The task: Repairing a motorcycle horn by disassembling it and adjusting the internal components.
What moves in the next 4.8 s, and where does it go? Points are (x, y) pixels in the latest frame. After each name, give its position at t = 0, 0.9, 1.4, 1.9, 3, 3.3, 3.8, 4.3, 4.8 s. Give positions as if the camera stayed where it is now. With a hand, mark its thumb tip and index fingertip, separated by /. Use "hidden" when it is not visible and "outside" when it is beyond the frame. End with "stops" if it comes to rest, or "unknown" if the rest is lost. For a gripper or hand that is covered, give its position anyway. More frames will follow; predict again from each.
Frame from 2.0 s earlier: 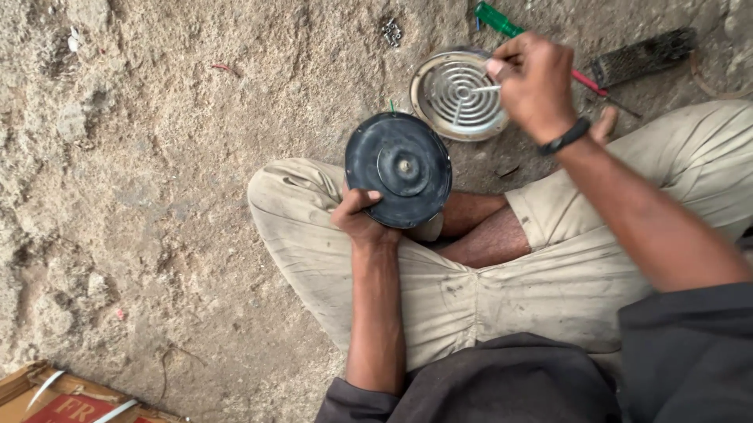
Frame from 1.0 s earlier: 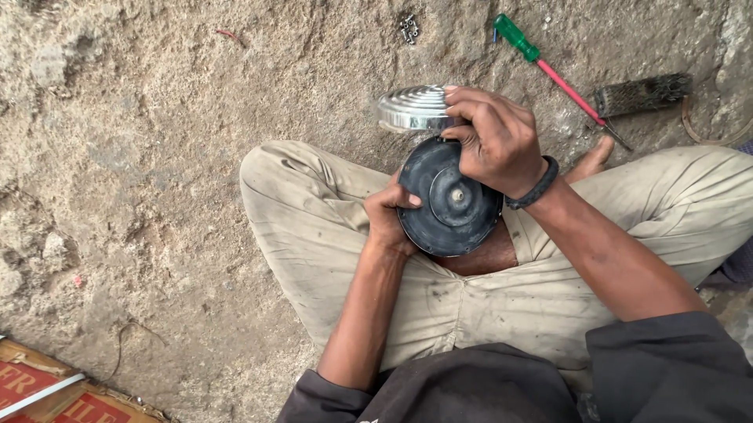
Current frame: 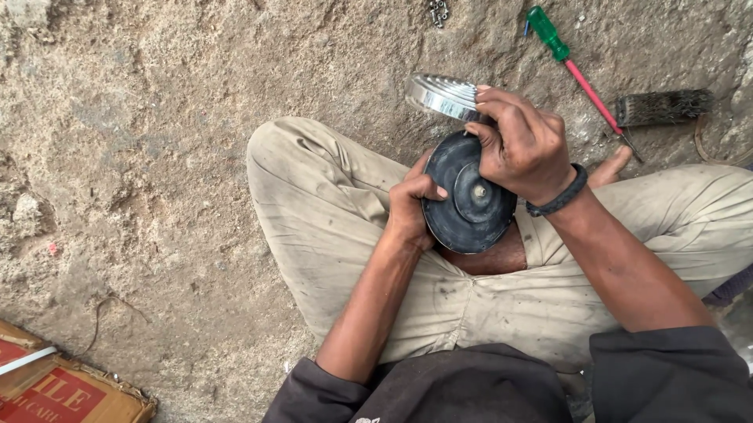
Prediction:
black round horn body: (469, 193) (463, 192) (460, 187) (451, 170) (467, 146) (450, 160) (464, 178) (413, 155) (411, 156)
chrome horn grille cover: (449, 100) (430, 115) (440, 100) (432, 90) (483, 100) (498, 111) (482, 103) (490, 116) (490, 116)
left hand: (434, 190)/(458, 145) (433, 195)/(452, 141) (435, 191)/(445, 138) (472, 192)/(429, 134) (492, 184)/(445, 117) (433, 167)/(421, 119) (413, 171)/(439, 135) (381, 171)/(389, 114) (377, 165)/(386, 110)
right hand: (470, 117)/(487, 108) (471, 131)/(480, 97) (472, 118)/(492, 69) (480, 115)/(512, 61) (520, 89)/(559, 44) (536, 81)/(539, 70) (509, 95)/(511, 86) (533, 111)/(532, 98) (425, 238)/(439, 116)

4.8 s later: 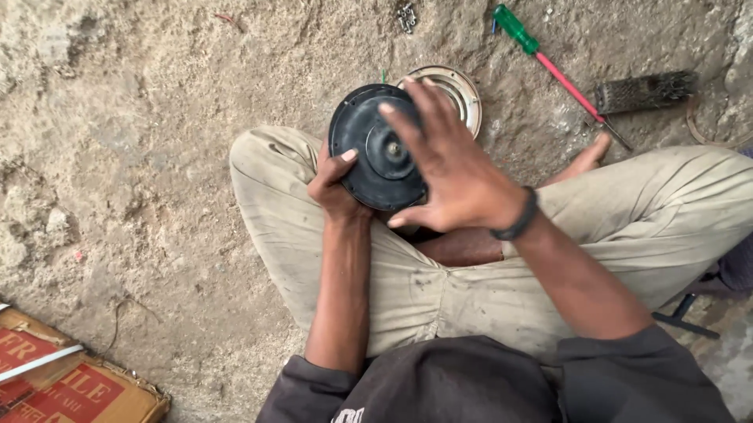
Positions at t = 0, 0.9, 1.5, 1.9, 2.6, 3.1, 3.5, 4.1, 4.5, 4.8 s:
black round horn body: (379, 147) (384, 156) (385, 158) (387, 156) (385, 156) (385, 155) (410, 176) (494, 250) (504, 245) (504, 241)
left hand: (345, 156)/(354, 107) (333, 136)/(363, 123) (324, 137)/(368, 121) (332, 140)/(367, 124) (328, 141)/(367, 124) (333, 142)/(366, 122) (338, 152)/(369, 138) (448, 218)/(481, 195) (462, 207)/(495, 190) (467, 192)/(501, 187)
right hand: (396, 223)/(389, 106) (393, 191)/(387, 133) (395, 194)/(383, 137) (395, 192)/(384, 133) (395, 193)/(382, 133) (395, 193)/(383, 133) (472, 123)/(476, 89) (532, 263)/(510, 222) (522, 259)/(512, 218) (521, 257)/(518, 219)

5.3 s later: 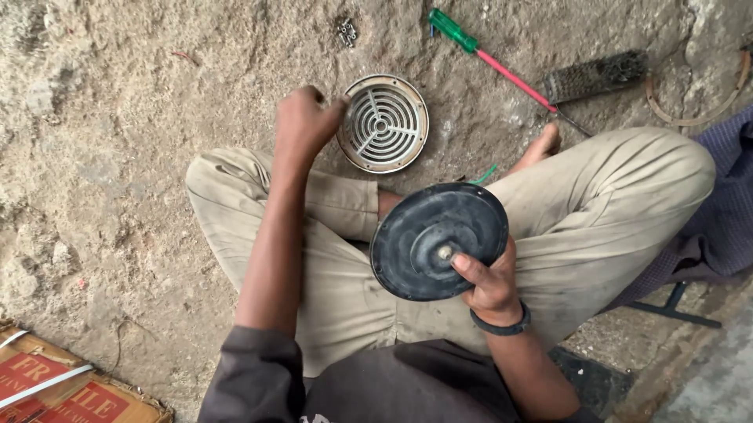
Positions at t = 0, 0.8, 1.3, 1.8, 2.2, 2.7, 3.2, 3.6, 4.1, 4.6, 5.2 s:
chrome horn grille cover: (381, 123) (381, 123) (369, 134) (363, 136) (362, 134) (361, 136) (362, 135) (360, 136) (398, 137) (435, 158) (429, 156)
left hand: (343, 93)/(330, 99) (400, 108)/(434, 97) (386, 106)/(385, 89) (374, 105)/(376, 91) (362, 102)/(367, 74) (360, 109)/(371, 84) (360, 101)/(370, 84) (357, 102)/(369, 79) (378, 171)/(368, 170) (429, 194)/(424, 204) (412, 185)/(405, 204)
right hand: (457, 257)/(455, 218) (456, 250)/(451, 218) (452, 248)/(449, 219) (448, 248)/(444, 219) (451, 248)/(446, 219) (448, 247)/(445, 219) (445, 247)/(443, 218) (446, 246)/(445, 215) (451, 241)/(447, 212) (444, 252)/(442, 215) (458, 242)/(443, 222)

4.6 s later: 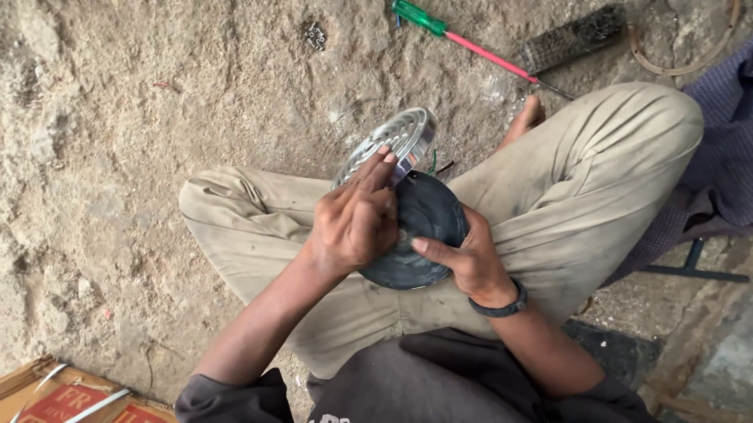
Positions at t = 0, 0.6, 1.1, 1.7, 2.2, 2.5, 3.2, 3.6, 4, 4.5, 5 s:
black round horn body: (418, 230) (411, 230) (407, 230) (411, 246) (406, 248) (404, 251) (404, 249) (404, 249) (405, 247) (417, 242) (417, 235)
chrome horn grille cover: (386, 149) (380, 148) (382, 148) (387, 150) (383, 150) (382, 153) (386, 156) (385, 156) (370, 156) (358, 160) (363, 156)
left hand: (387, 187)/(381, 198) (370, 180)/(361, 200) (357, 169)/(339, 181) (344, 161)/(301, 165) (341, 160)/(297, 164) (341, 163)/(299, 167) (346, 166)/(304, 168) (346, 166)/(304, 168) (350, 187)/(335, 203) (390, 195)/(378, 205) (393, 180)/(389, 177)
right hand: (420, 242)/(416, 204) (433, 229)/(419, 210) (458, 219)/(429, 206) (462, 224)/(433, 206) (447, 228)/(425, 216) (444, 235)/(424, 222) (447, 221)/(421, 216) (447, 217)/(419, 214) (444, 220)/(420, 216) (441, 216)/(417, 211) (435, 212)/(414, 207)

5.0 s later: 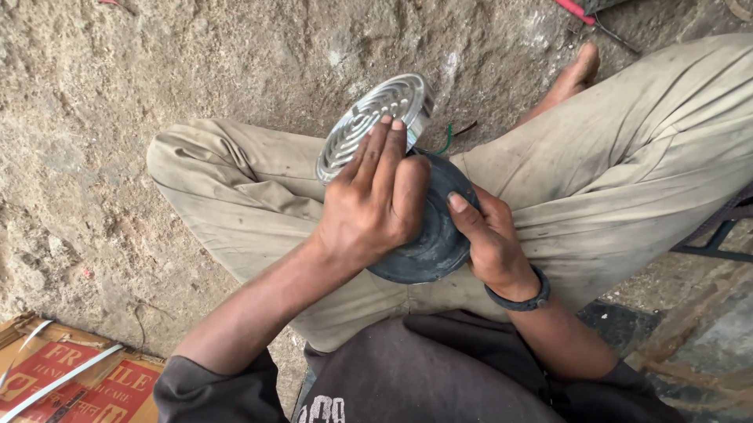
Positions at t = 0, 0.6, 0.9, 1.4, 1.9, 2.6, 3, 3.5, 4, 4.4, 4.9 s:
black round horn body: (433, 221) (435, 221) (435, 210) (430, 204) (430, 206) (437, 202) (440, 201) (435, 200) (432, 201) (426, 196) (415, 204)
chrome horn grille cover: (375, 129) (383, 131) (398, 124) (422, 111) (384, 106) (385, 105) (392, 107) (396, 107) (384, 118) (367, 125) (345, 134)
left hand: (412, 163)/(407, 159) (431, 156)/(420, 155) (418, 155)/(422, 153) (405, 131)/(403, 122) (402, 134)/(400, 152) (425, 135)/(420, 136) (436, 142)/(427, 142) (431, 176)/(414, 179) (421, 165)/(404, 195) (404, 173)/(384, 212) (392, 186)/(368, 231)
right hand: (457, 198)/(429, 186) (453, 189)/(428, 174) (449, 186)/(430, 166) (447, 188)/(428, 158) (443, 189)/(430, 155) (444, 190)/(442, 148) (443, 189)/(441, 150) (432, 205)/(433, 168) (430, 212)/(427, 183) (427, 223)/(419, 167) (425, 208)/(410, 167)

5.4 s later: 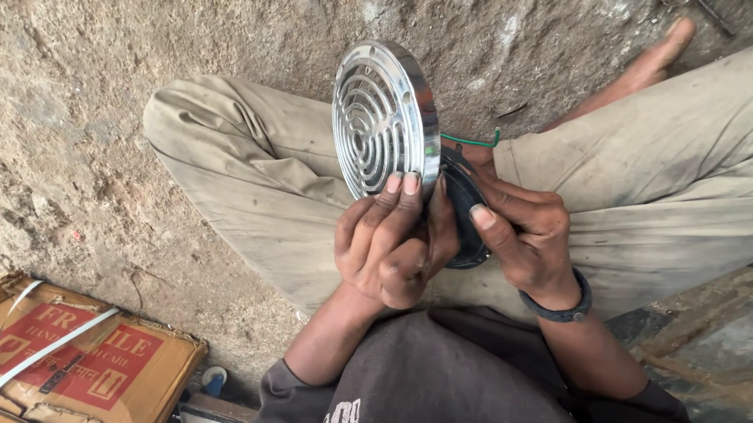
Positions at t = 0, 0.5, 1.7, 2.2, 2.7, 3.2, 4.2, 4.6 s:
black round horn body: (462, 209) (462, 209) (422, 225) (403, 235) (410, 233) (410, 245) (392, 227) (381, 247)
chrome horn grille cover: (385, 123) (382, 120) (369, 184) (362, 191) (380, 190) (397, 194) (405, 154) (386, 174)
left hand: (438, 187)/(413, 242) (439, 176)/(414, 229) (379, 261)/(316, 300) (359, 272)/(289, 299) (388, 263)/(296, 257) (370, 261)/(267, 257) (313, 209)/(272, 188) (327, 298)/(304, 229)
right hand: (478, 210)/(465, 171) (477, 202)/(467, 169) (409, 303)/(423, 243) (385, 310)/(395, 257) (389, 306)/(397, 256) (506, 201)/(513, 156) (466, 185)/(442, 179) (448, 199)/(434, 182)

